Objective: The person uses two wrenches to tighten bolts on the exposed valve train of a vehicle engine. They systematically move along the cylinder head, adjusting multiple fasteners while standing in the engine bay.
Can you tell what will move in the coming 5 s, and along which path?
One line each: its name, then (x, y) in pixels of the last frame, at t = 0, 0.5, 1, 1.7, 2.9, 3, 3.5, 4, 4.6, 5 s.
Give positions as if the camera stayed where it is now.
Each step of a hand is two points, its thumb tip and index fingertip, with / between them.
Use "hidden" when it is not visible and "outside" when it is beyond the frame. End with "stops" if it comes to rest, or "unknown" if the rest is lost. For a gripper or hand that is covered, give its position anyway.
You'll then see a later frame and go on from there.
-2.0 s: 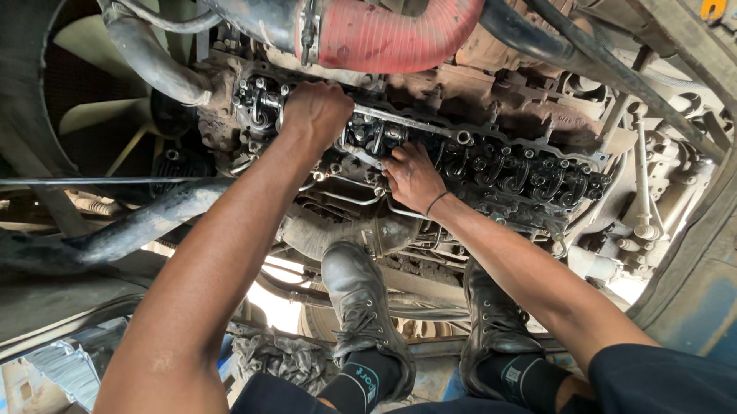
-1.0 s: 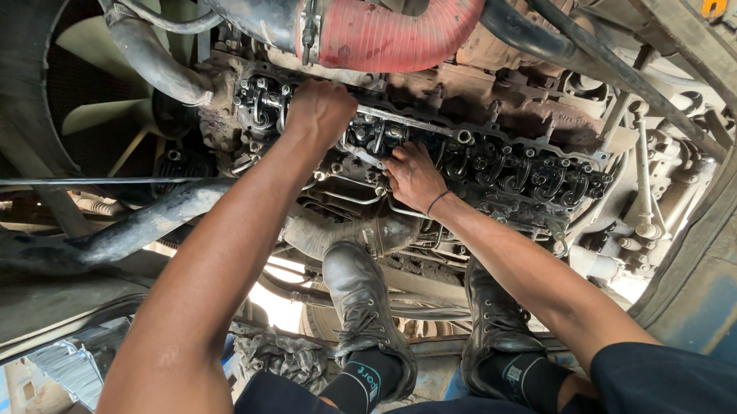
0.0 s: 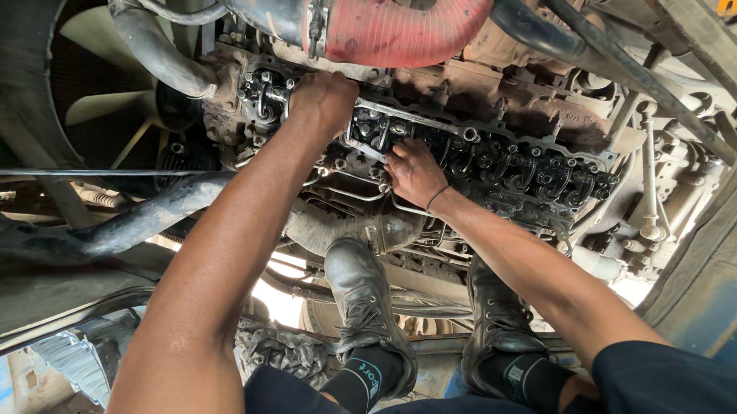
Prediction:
left hand: (326, 115)/(339, 102) (331, 98)/(335, 93) (323, 102)/(324, 97) (333, 103)/(332, 100) (337, 95)/(338, 85) (336, 95)/(336, 89) (336, 95)/(338, 91) (337, 96)/(342, 97) (344, 97)/(343, 88) (342, 95)/(338, 91)

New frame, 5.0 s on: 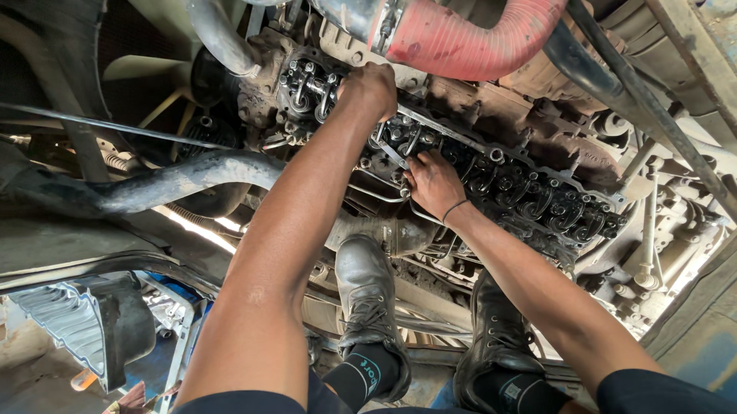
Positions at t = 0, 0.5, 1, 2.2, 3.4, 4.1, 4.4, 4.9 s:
long silver ring wrench: (434, 125) (434, 125) (434, 125) (434, 125) (434, 125) (434, 127) (417, 141) (438, 104)
left hand: (374, 103)/(370, 99) (375, 108)/(376, 94) (374, 104)/(375, 100) (377, 111)/(380, 97) (382, 107)/(383, 90) (383, 105)/(378, 95) (379, 106)/(381, 92) (382, 96)/(379, 88)
right hand: (408, 175)/(412, 165) (407, 174)/(415, 171) (409, 177)/(416, 173) (410, 177)/(415, 171) (405, 177)/(411, 165) (442, 130)/(450, 122) (422, 148)/(426, 149) (439, 104)/(447, 101)

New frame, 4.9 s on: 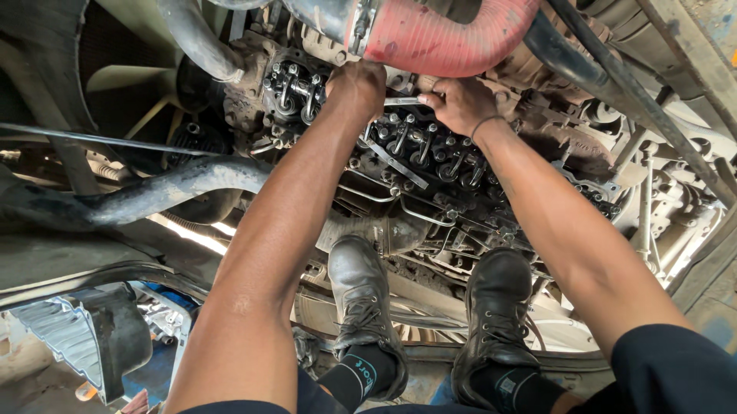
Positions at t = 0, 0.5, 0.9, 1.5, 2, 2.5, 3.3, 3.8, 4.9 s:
long silver ring wrench: (419, 100) (418, 101) (422, 110) (426, 116) (428, 96) (434, 107) (425, 122) (432, 114) (389, 133)
left hand: (363, 94)/(360, 87) (364, 108)/(362, 95) (367, 110)/(362, 91) (371, 118)/(371, 101) (340, 117)/(332, 125) (472, 121)/(467, 107) (466, 140)/(455, 118) (341, 149)/(336, 146) (337, 124)/(344, 132)
right hand: (421, 99)/(430, 96) (421, 98)/(435, 100) (428, 109)/(442, 106) (427, 107)/(440, 105) (424, 100)/(424, 92) (467, 114)/(478, 100) (469, 143)/(472, 138) (447, 129)/(453, 123) (392, 145)/(398, 154)

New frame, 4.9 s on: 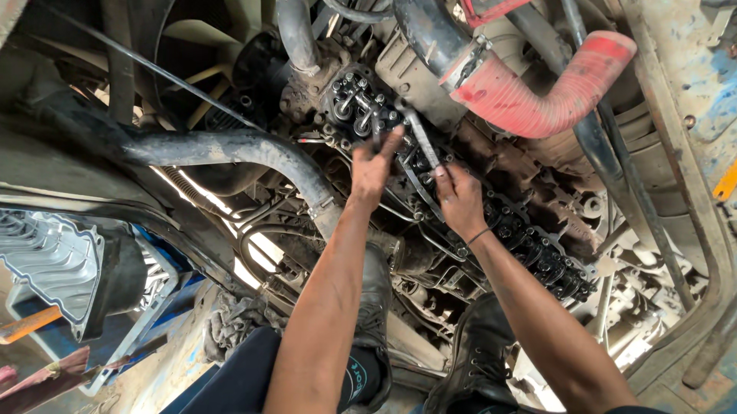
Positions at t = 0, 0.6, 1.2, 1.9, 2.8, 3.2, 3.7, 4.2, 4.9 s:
long silver ring wrench: (433, 159) (370, 171) (358, 160) (348, 157) (352, 158) (353, 158) (369, 167) stops
green-handled screwdriver: hidden (357, 134) (334, 140) (323, 135) (327, 136) (329, 135) (346, 137) (359, 135) (360, 136)
left hand: (396, 135)/(396, 145) (368, 122)/(374, 134) (335, 124)/(349, 132) (325, 123)/(342, 131) (331, 124)/(347, 132) (333, 124)/(349, 133) (354, 124)/(363, 134) (374, 126)/(376, 138) (376, 127)/(379, 140)
right hand: (438, 168)/(435, 179) (421, 173)/(418, 167) (418, 157)/(402, 152) (442, 126)/(427, 120) (440, 128)/(427, 120) (431, 131)/(434, 116) (427, 204)/(428, 191) (428, 205)/(429, 195) (430, 208)/(431, 199)

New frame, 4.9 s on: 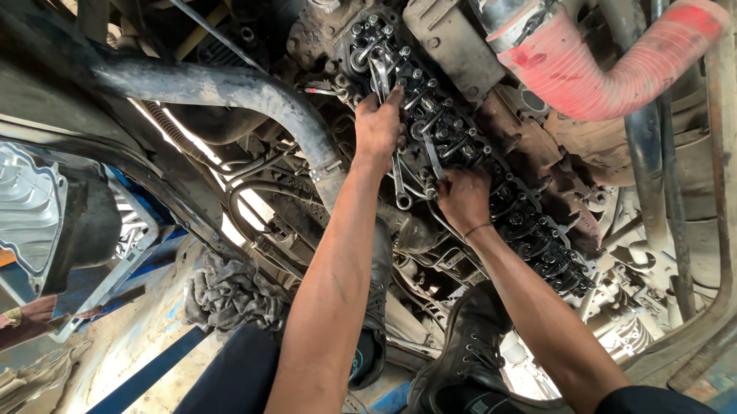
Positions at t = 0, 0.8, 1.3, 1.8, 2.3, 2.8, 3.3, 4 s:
long silver ring wrench: (390, 136) (375, 131) (362, 130) (365, 130) (363, 129) (367, 130) (370, 134) (381, 129)
flat steel feeler gauge: (438, 168) (437, 163) (440, 163) (427, 156) (424, 154) (422, 152) (416, 147) (430, 157)
green-handled screwdriver: (380, 97) (360, 94) (343, 90) (346, 93) (344, 92) (347, 93) (352, 96) hidden
left hand: (400, 88)/(400, 103) (376, 83)/(378, 100) (359, 76)/(366, 93) (362, 80)/(365, 96) (361, 80)/(366, 97) (364, 83)/(367, 98) (369, 85)/(372, 99) (386, 97)/(394, 106)
right hand: (442, 184)/(443, 175) (439, 175)/(442, 165) (450, 179)/(447, 169) (430, 169)/(430, 159) (427, 169)/(429, 159) (425, 168)/(428, 162) (417, 157)/(423, 154) (433, 170)/(435, 165)

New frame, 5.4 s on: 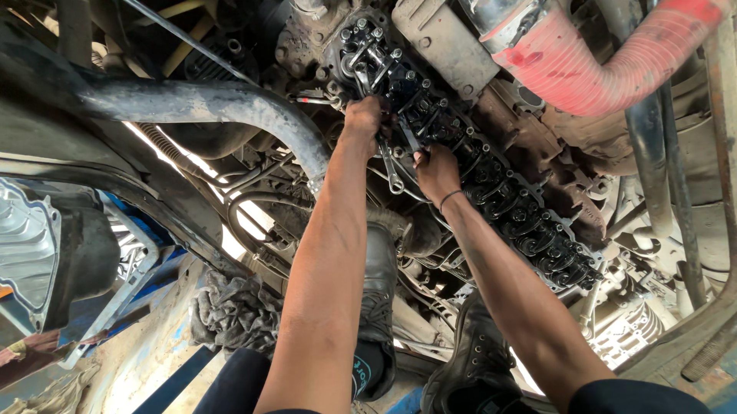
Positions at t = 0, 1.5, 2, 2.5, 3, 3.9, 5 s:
long silver ring wrench: (378, 129) (377, 131) (376, 130) (374, 131) (272, 137) (223, 204) (216, 228)
flat steel feeler gauge: (415, 146) (411, 144) (409, 143) (407, 141) (412, 152) (253, 202) (249, 231)
green-handled screwdriver: hidden hidden hidden hidden hidden (209, 196) (202, 221)
left hand: (378, 100)/(386, 106) (377, 100)/(381, 106) (379, 102)/(385, 111) (374, 99)/(382, 107) (292, 114)/(290, 131) (230, 171)/(239, 179) (219, 196)/(231, 203)
right hand: (417, 153)/(420, 159) (411, 152)/(414, 156) (408, 149)/(415, 152) (403, 153)/(414, 159) (414, 165)/(418, 165) (363, 123)/(356, 107) (387, 105)/(387, 108)

